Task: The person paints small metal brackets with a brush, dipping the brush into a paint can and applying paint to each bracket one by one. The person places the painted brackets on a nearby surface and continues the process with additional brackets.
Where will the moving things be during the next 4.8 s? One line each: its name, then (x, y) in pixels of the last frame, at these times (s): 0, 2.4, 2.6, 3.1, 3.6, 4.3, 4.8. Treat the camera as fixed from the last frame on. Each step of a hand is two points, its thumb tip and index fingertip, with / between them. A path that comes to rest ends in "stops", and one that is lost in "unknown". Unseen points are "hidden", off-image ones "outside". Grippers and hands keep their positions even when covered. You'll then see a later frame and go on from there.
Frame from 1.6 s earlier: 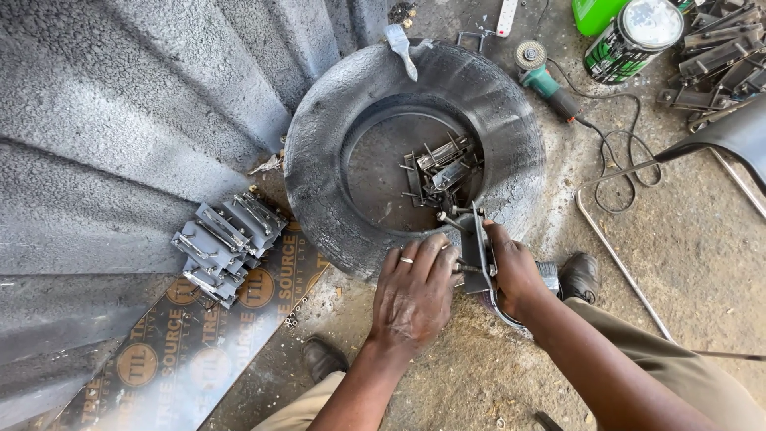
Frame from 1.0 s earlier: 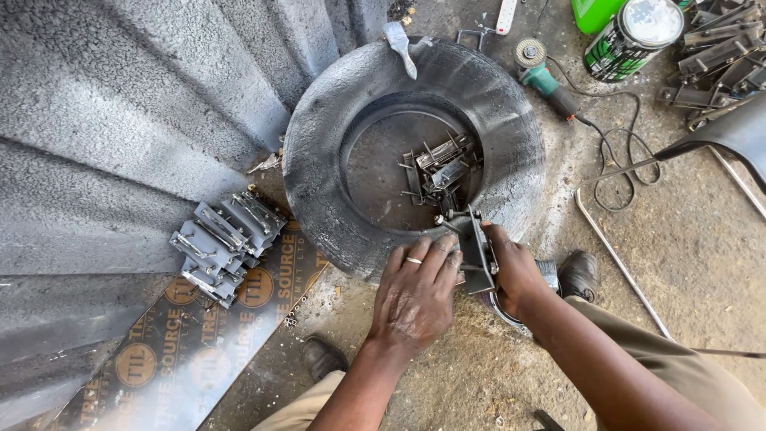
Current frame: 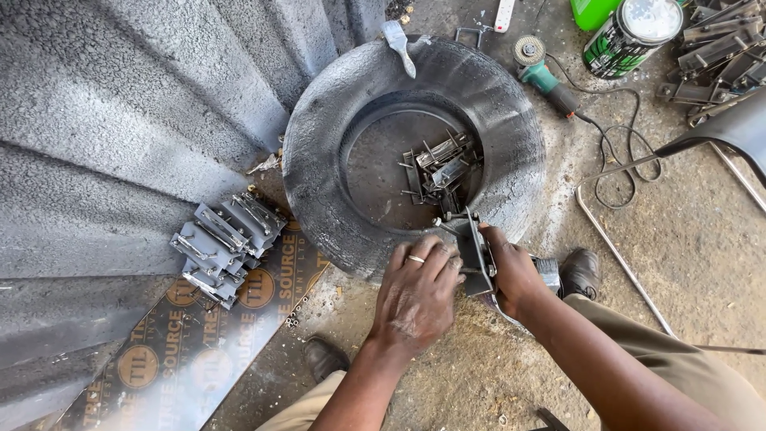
gray bracket with bolts: (472, 253) (256, 208) (264, 216) stops
metal angle bracket with holes: (449, 172) (449, 172) (449, 172) (446, 173) (441, 185) (430, 216) (440, 213)
left hand: (453, 275)/(453, 268) (482, 346)/(478, 334) (487, 328)/(485, 315) (468, 260)/(436, 213) (484, 237)/(463, 224) (394, 195)/(425, 206) (410, 214)/(418, 218)
right hand: (473, 225)/(468, 249) (235, 242)/(251, 222) (287, 263)/(286, 246) (430, 184)/(452, 179) (442, 170)/(473, 172) (456, 252)/(457, 197) (460, 241)/(464, 195)

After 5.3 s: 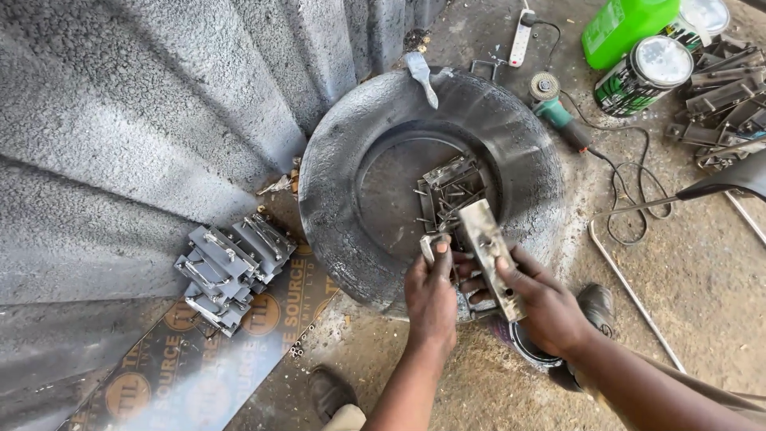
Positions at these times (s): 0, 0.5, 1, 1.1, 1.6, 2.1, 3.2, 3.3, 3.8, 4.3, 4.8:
metal angle bracket with holes: (492, 257) (514, 247) (502, 245) (501, 243) (474, 293) (568, 351) outside outside (644, 291) (470, 292) (442, 312)
metal strip with two bolts: (431, 248) (377, 252) (389, 259) (389, 259) (386, 284) stops
gray paintbrush: (569, 315) (569, 315) (569, 315) (569, 315) (569, 315) (569, 315) (569, 315) (569, 315) (569, 315) (557, 317) (562, 330)
left hand: (449, 245)/(462, 256) (391, 276)/(381, 271) (406, 280)/(389, 271) (407, 272)/(389, 267) (434, 273)/(454, 313) (465, 317)/(484, 339) (586, 243)/(601, 259) (580, 259)/(596, 273) (531, 306)/(542, 322) (427, 307)/(433, 321) (411, 323)/(419, 334)
right hand: (510, 260)/(496, 242) (515, 254)/(512, 241) (496, 250)/(482, 240) (495, 245)/(478, 239) (482, 302)/(470, 299) (529, 336)/(520, 319) (659, 232)/(682, 210) (696, 228)/(681, 208) (631, 236)/(604, 236) (558, 337)/(583, 346) (561, 340)/(570, 339)

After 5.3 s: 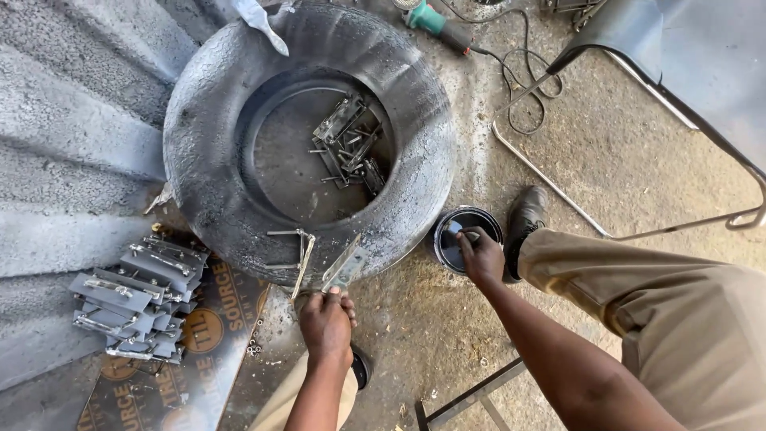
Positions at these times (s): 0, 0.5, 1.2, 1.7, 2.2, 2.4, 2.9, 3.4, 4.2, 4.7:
metal angle bracket with holes: (345, 267) (346, 269) (345, 268) (347, 274) (347, 274) (351, 275) (331, 272) (332, 263) (328, 258) (317, 266)
gray paintbrush: (468, 237) (466, 238) (436, 239) (390, 253) (377, 254) (377, 258) (372, 248) (368, 245) (350, 253) (322, 254)
left hand: (335, 289)/(346, 297) (334, 291)/(346, 297) (336, 297)/(348, 299) (331, 307)/(338, 313) (332, 308)/(339, 313) (331, 308)/(339, 311) (323, 295)/(337, 298) (321, 288)/(331, 297) (314, 283)/(329, 285) (313, 276)/(328, 280)
right hand: (456, 235)/(459, 236) (473, 236)/(473, 237) (443, 229)/(443, 236) (393, 239)/(397, 249) (381, 246)/(384, 257) (391, 240)/(392, 245) (384, 251)/(381, 250) (365, 261)/(362, 256) (343, 260)/(341, 258) (329, 256)/(325, 255)

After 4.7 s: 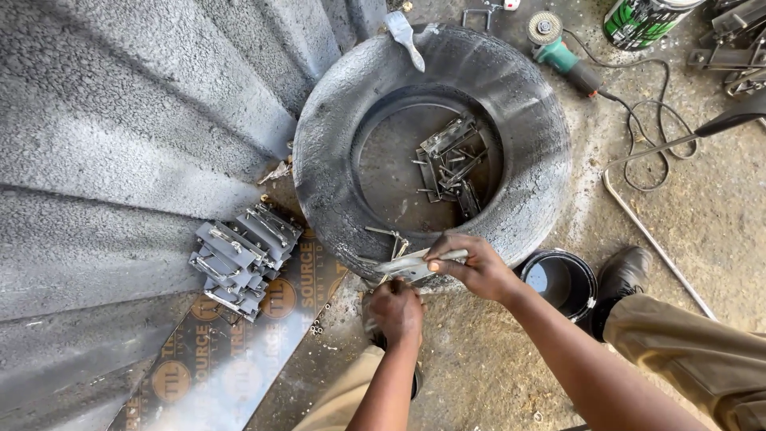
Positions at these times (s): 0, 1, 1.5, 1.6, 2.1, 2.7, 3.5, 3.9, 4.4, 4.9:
metal angle bracket with holes: (405, 269) (411, 268) (415, 268) (411, 270) (411, 265) (418, 266) (426, 266) stops
gray paintbrush: (426, 261) (443, 261) (468, 247) (445, 264) (446, 263) (565, 293) (556, 295) (488, 264) (474, 266) (461, 272)
left hand: (399, 278)/(411, 286) (395, 287)/(408, 292) (395, 291)/(403, 293) (396, 291)/(404, 294) (395, 295)/(400, 297) (397, 292)/(411, 293) (408, 291)/(418, 295) stops
right hand: (434, 265)/(430, 262) (462, 262)/(460, 259) (466, 262)/(465, 264) (449, 276)/(448, 277) (448, 275)/(446, 275) (562, 287)/(563, 293) (560, 288)/(563, 296) (500, 263)/(495, 267) (479, 272)/(476, 272) (461, 276)/(459, 274)

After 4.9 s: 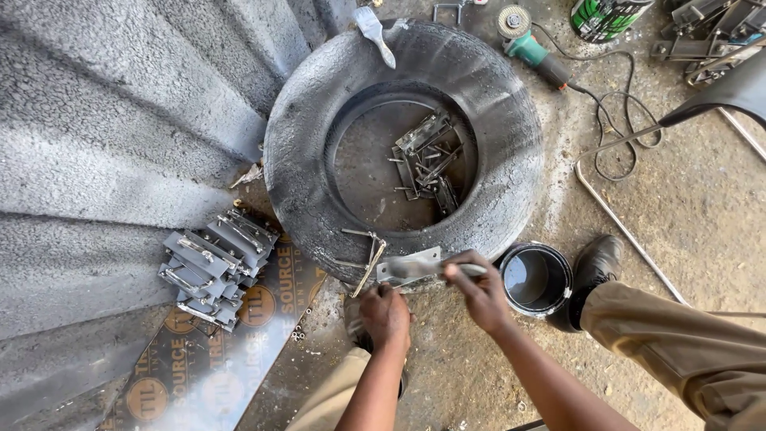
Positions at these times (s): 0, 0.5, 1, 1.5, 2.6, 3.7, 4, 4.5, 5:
metal angle bracket with holes: (409, 267) (409, 269) (410, 270) (410, 258) (421, 275) (418, 279) (421, 283) stops
gray paintbrush: (440, 269) (459, 263) (480, 249) (532, 268) (527, 283) (484, 256) (469, 262) (453, 307) (448, 305)
left hand: (386, 287)/(400, 295) (386, 288)/(398, 294) (383, 291)/(398, 295) (399, 280)/(400, 275) (404, 286)/(389, 276) (395, 313)/(396, 312) (395, 312)/(396, 311) (378, 302)/(385, 304) (379, 307)/(385, 304)
right hand: (441, 274)/(439, 272) (470, 270)/(469, 270) (479, 256)/(480, 256) (561, 262)/(554, 271) (522, 279)/(525, 287) (499, 249)/(494, 259) (489, 247)/(490, 258) (468, 286)/(468, 297) (457, 305)/(458, 314)

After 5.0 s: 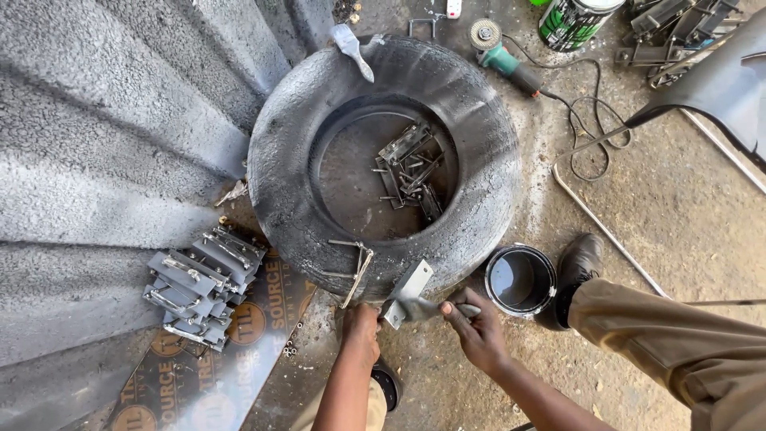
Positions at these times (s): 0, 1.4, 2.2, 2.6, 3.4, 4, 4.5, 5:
metal angle bracket with holes: (408, 292) (410, 285) (407, 287) (408, 286) (409, 278) (416, 275) (409, 284) (416, 280)
gray paintbrush: (436, 308) (458, 252) (440, 304) (449, 290) (454, 297) (437, 301) (454, 263) (440, 281)
left hand: (369, 314)/(375, 311) (374, 308)/(384, 308) (376, 308)/(381, 304) (380, 306)/(384, 309) (385, 303)/(392, 307) (385, 303)/(394, 304) (393, 298)/(398, 300) (394, 299)/(399, 302)
right hand: (445, 307)/(446, 316) (469, 248)/(467, 257) (454, 304)/(457, 315) (473, 283)/(469, 294) (479, 284)/(477, 294) (454, 276)/(455, 290) (468, 244)/(470, 254) (447, 270)/(450, 278)

